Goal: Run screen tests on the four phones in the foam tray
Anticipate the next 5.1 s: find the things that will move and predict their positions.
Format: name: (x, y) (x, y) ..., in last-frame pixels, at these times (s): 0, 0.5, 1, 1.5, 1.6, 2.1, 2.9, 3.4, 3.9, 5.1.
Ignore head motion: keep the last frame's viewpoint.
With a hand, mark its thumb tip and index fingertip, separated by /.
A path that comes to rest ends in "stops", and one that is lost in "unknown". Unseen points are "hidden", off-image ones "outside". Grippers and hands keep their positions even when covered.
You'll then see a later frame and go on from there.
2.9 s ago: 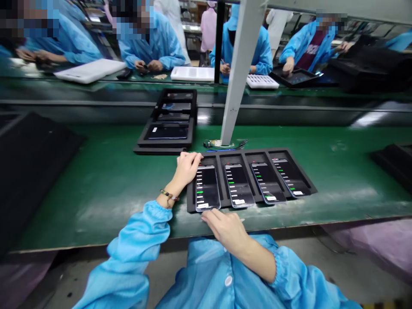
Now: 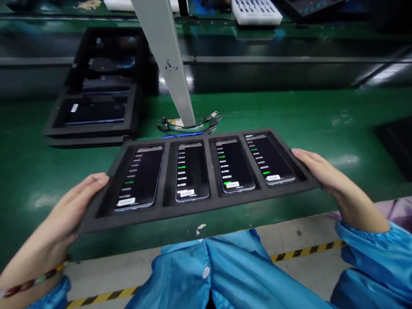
left hand: (113, 180)/(110, 183) (139, 197)/(139, 185) (178, 199)/(180, 181) (138, 197)/(139, 187) (138, 200)/(139, 191) (177, 199)/(181, 184) (159, 191)/(169, 180) (168, 190)/(180, 181) (164, 187)/(174, 180) (134, 191)/(143, 183)

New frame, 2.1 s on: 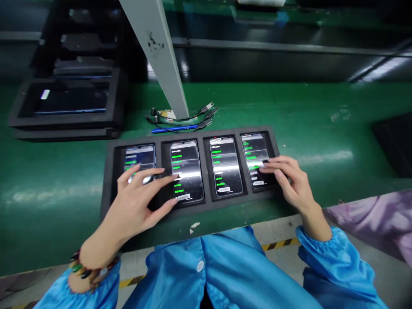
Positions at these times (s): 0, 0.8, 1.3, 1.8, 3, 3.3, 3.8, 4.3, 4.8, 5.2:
left hand: (168, 198)/(173, 181) (149, 189)/(160, 178) (159, 189)/(171, 178) (153, 186)/(165, 178) (120, 191)/(130, 181) (115, 192)/(127, 181) (111, 193)/(127, 184) (107, 194)/(124, 185) (116, 198)/(134, 193) (118, 199)/(133, 191)
right hand: (276, 172)/(264, 167) (246, 162)/(234, 148) (247, 165)/(233, 156) (273, 167)/(260, 159) (246, 173)/(231, 162) (223, 185)/(204, 173) (207, 180)/(190, 167) (204, 187)/(184, 177) (239, 179)/(225, 166) (261, 172)/(249, 159)

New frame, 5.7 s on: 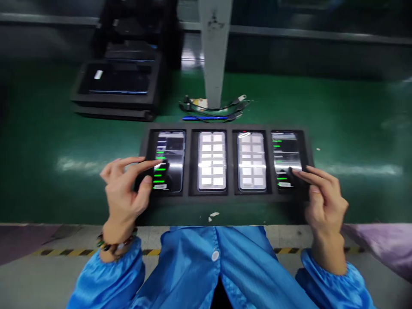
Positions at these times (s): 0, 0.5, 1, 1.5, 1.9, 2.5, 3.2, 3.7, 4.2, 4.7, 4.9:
left hand: (151, 175)/(157, 162) (154, 174)/(157, 161) (233, 160)/(237, 143) (245, 157)/(246, 139) (242, 183)/(251, 166) (242, 203)/(253, 192) (258, 194)/(275, 191) (258, 194)/(274, 193) (253, 196)/(271, 195) (255, 193)/(273, 190) (253, 190)/(272, 188)
right hand: (311, 186)/(299, 173) (312, 185)/(298, 172) (291, 147)/(279, 136) (289, 153)/(277, 140) (298, 185)/(284, 171) (304, 204)/(292, 188) (326, 199)/(313, 183) (322, 196)/(310, 181) (332, 203)/(319, 188) (305, 199)/(290, 183) (299, 186)/(286, 170)

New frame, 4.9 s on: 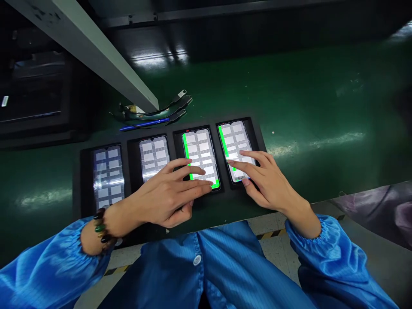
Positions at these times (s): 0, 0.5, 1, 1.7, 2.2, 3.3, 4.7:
left hand: (191, 199)/(213, 191) (188, 196)/(211, 189) (189, 195)/(213, 188) (196, 186)/(219, 177) (194, 168)/(213, 155) (194, 146)/(207, 132) (180, 149)/(194, 138)
right hand: (246, 181)/(230, 167) (255, 194)/(235, 184) (276, 189)/(259, 176) (271, 182)/(256, 169) (262, 162)/(248, 150) (262, 157)/(248, 148) (243, 136)/(231, 128)

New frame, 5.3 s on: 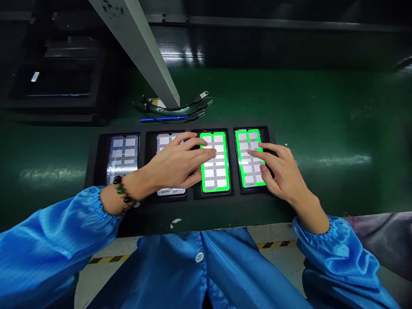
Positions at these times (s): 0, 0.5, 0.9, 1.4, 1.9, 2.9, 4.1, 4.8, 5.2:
left hand: (199, 167)/(217, 157) (201, 198)/(218, 189) (198, 202)/(220, 193) (189, 190)/(208, 181) (212, 193)/(227, 184) (197, 180)/(215, 172) (193, 170)/(209, 159) (189, 174)/(208, 164) (212, 172)/(226, 161)
right hand: (262, 166)/(248, 154) (269, 198)/(255, 182) (269, 198)/(255, 181) (270, 194)/(256, 176) (280, 188)/(266, 171) (261, 175)/(248, 162) (259, 165)/(246, 152) (270, 161)/(255, 149) (270, 161)/(254, 148)

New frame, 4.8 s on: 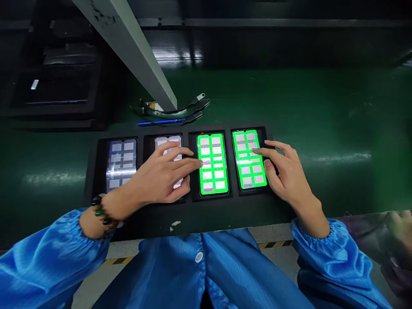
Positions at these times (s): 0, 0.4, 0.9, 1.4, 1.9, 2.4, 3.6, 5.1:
left hand: (187, 176)/(205, 166) (210, 174)/(224, 163) (195, 166)/(207, 156) (196, 161)/(208, 152) (192, 159)/(205, 150) (211, 159)/(222, 149) (116, 167)/(123, 151) (121, 225)/(133, 210)
right hand: (267, 162)/(252, 150) (267, 162)/(252, 149) (270, 161)/(255, 151) (257, 153)/(243, 143) (253, 152)/(241, 142) (271, 150)/(258, 139) (177, 155)/(161, 144) (209, 206)/(186, 201)

